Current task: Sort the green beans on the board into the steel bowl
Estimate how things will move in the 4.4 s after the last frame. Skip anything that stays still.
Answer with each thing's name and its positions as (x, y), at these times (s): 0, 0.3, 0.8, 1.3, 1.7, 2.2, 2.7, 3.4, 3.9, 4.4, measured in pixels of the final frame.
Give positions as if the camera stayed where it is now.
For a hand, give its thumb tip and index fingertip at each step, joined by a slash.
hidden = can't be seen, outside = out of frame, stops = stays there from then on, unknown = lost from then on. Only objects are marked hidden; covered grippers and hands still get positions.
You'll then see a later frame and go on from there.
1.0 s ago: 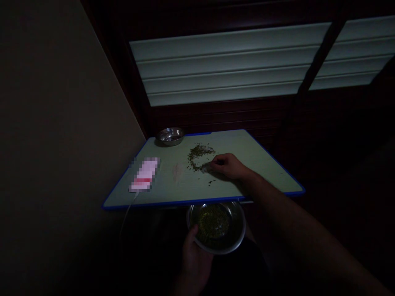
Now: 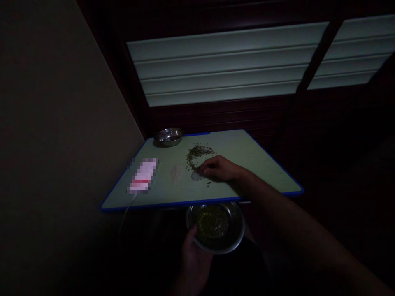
small clear plastic scraper: (197, 174) (200, 180) (210, 173) (214, 165) (214, 171) (217, 166) (216, 167) (214, 168) stops
right hand: (203, 174)/(201, 173) (203, 179)/(204, 178) (215, 175)/(215, 171) (217, 167)/(220, 164) (219, 172)/(221, 170) (221, 166)/(223, 166) (218, 167)/(221, 167) (216, 169)/(220, 169) stops

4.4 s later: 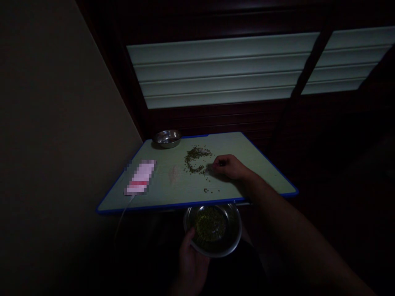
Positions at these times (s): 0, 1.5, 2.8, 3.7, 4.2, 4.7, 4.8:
small clear plastic scraper: (210, 169) (211, 169) (207, 171) (206, 173) (206, 171) (202, 172) (202, 172)

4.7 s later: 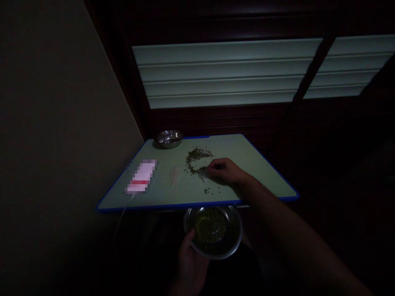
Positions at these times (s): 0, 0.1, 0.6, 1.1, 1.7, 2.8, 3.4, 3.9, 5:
small clear plastic scraper: (203, 173) (203, 173) (206, 174) (206, 173) (205, 174) (203, 174) (201, 172) (200, 181) (203, 188)
right hand: (207, 173)/(208, 173) (207, 173)/(209, 173) (210, 174)/(212, 174) (210, 174)/(213, 174) (209, 174)/(212, 174) (206, 175)/(209, 175) (205, 173)/(206, 174) (205, 181)/(204, 180) (210, 191)/(211, 188)

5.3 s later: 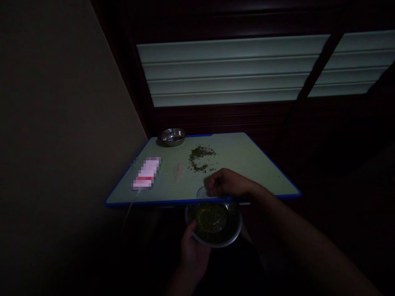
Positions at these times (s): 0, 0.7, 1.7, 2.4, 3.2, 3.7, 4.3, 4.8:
small clear plastic scraper: (203, 192) (218, 162) (213, 169) (210, 167) (208, 167) (207, 167) (208, 169) (208, 172)
right hand: (211, 196)/(211, 193) (221, 160)/(223, 162) (213, 169)/(217, 172) (213, 167)/(214, 169) (212, 167)/(213, 168) (211, 168)/(212, 168) (213, 169)/(215, 171) (212, 171)/(215, 172)

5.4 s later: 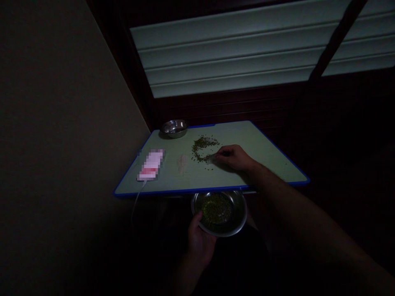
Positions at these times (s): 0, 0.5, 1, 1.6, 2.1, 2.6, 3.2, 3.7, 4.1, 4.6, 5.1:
small clear plastic scraper: (211, 158) (211, 159) (212, 159) (210, 162) (214, 158) (212, 158) (209, 159) (207, 161) (206, 167) (221, 152) (219, 158)
right hand: (215, 158)/(217, 160) (216, 159)/(216, 159) (216, 159)/(218, 160) (215, 162)/(217, 163) (216, 159)/(218, 161) (215, 158)/(217, 161) (212, 159)/(214, 161) (209, 162)/(209, 163) (209, 169)/(211, 167) (225, 150)/(227, 152) (222, 159)/(224, 160)

